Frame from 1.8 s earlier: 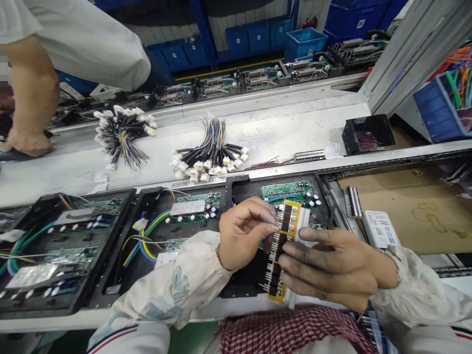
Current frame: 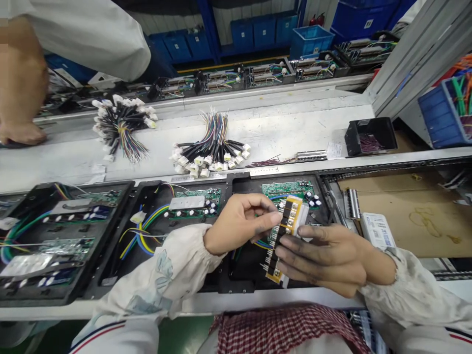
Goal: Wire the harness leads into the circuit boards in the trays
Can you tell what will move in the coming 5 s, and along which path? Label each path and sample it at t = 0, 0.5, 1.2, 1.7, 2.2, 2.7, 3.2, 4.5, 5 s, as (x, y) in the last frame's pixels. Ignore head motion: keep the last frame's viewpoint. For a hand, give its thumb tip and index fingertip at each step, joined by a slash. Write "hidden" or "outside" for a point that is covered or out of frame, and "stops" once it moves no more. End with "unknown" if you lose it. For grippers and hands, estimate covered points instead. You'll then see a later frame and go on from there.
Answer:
aluminium heatsink with transistor row: (285, 239) (302, 215) (289, 176) (279, 188) (277, 193) (276, 192) (276, 193) (284, 190) (283, 190)
left hand: (284, 215)/(276, 219) (310, 220)/(298, 198) (261, 211)/(265, 202) (255, 200)/(261, 201) (254, 196)/(265, 194) (253, 193)/(264, 193) (254, 193)/(265, 193) (255, 198)/(274, 189) (254, 197)/(272, 188)
right hand: (301, 260)/(278, 265) (315, 236)/(316, 195) (291, 188)/(290, 170) (284, 192)/(277, 181) (283, 195)/(278, 186) (285, 196)/(279, 186) (284, 196)/(279, 187) (305, 190)/(294, 183) (305, 190)/(296, 184)

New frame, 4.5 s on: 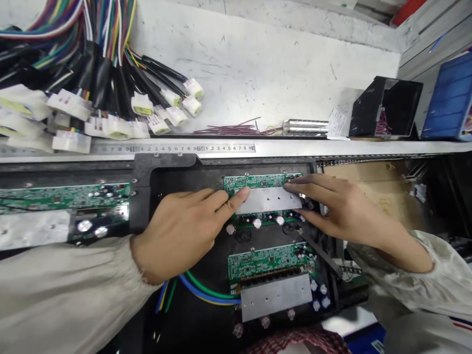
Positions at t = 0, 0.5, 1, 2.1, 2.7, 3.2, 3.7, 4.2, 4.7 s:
left hand: (210, 212)/(248, 193) (209, 211)/(246, 192) (209, 211)/(249, 193) (215, 214)/(249, 193) (217, 216)/(249, 196) (219, 216)/(249, 195) (214, 216)/(249, 197) (225, 216)/(254, 195) (227, 210)/(253, 194)
right hand: (304, 205)/(286, 188) (303, 203)/(290, 189) (301, 205)/(292, 196) (303, 207)/(280, 188) (293, 207)/(271, 192) (294, 207)/(267, 194) (287, 210)/(261, 193) (293, 208)/(274, 192) (344, 198)/(335, 171)

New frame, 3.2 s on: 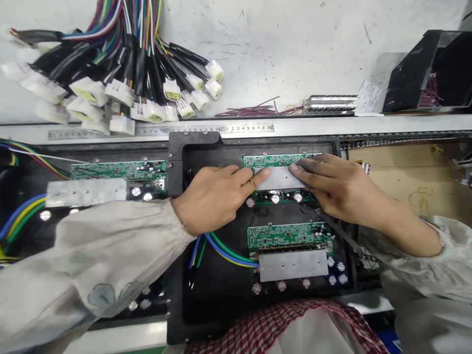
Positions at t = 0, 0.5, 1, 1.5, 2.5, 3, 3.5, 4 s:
aluminium heatsink with transistor row: (284, 178) (283, 178) (288, 177) (290, 176) (302, 176) (295, 176) stops
black tweezers: hidden hidden hidden hidden (346, 163) (360, 181) (354, 196) (340, 228)
left hand: (239, 190)/(267, 173) (235, 190)/(267, 174) (244, 190)/(272, 172) (246, 184)/(270, 171) (258, 189)/(319, 186) (253, 187)/(283, 176) (253, 191)/(280, 177) (249, 194)/(271, 187)
right hand: (312, 183)/(285, 170) (304, 186)/(279, 169) (311, 184)/(292, 168) (370, 173)/(361, 144) (347, 191)/(342, 190) (365, 187)/(362, 188) unknown

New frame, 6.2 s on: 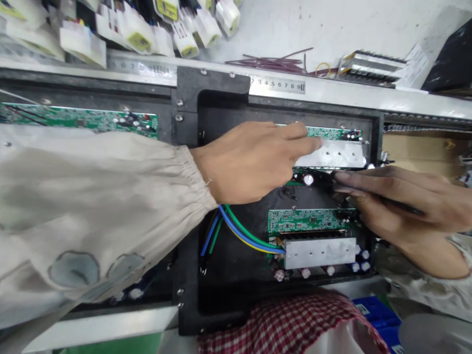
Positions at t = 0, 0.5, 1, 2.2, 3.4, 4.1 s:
black tweezers: (380, 196) (383, 190) (398, 145) (383, 134) hidden hidden
right hand: (351, 188)/(339, 178) (346, 188)/(340, 181) (386, 164)/(365, 139) (377, 157)/(354, 135) (350, 162)/(345, 173) (364, 160)/(338, 165)

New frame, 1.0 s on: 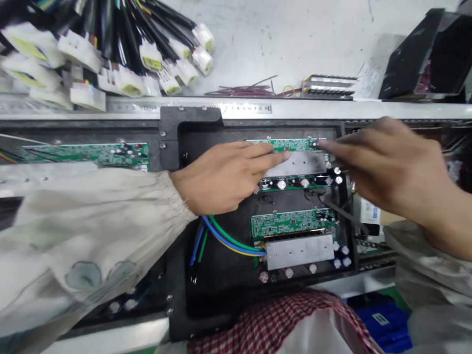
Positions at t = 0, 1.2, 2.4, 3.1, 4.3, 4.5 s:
black tweezers: (347, 150) (339, 141) hidden hidden hidden hidden
left hand: (250, 179)/(262, 180) (297, 185)/(292, 176) (308, 168)/(302, 179) (312, 168)/(306, 172) (313, 172)/(304, 176) (311, 171)/(304, 177)
right hand: (342, 167)/(322, 148) (338, 161)/(317, 144) (324, 166)/(321, 176) (335, 163)/(313, 169) unknown

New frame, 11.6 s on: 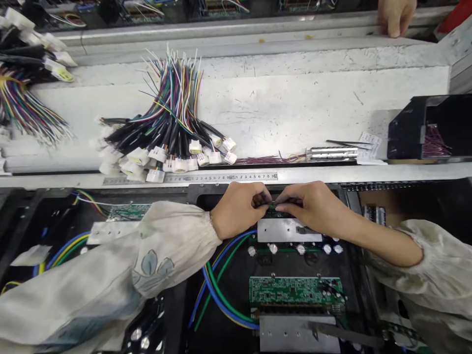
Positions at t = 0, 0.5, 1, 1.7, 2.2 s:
thin dark red wire: hidden hidden (269, 156) (269, 156) (270, 140)
left hand: (266, 207)/(270, 205) (261, 207)/(274, 195) (249, 163)/(251, 163) (250, 163)/(252, 164) (255, 144)/(258, 145)

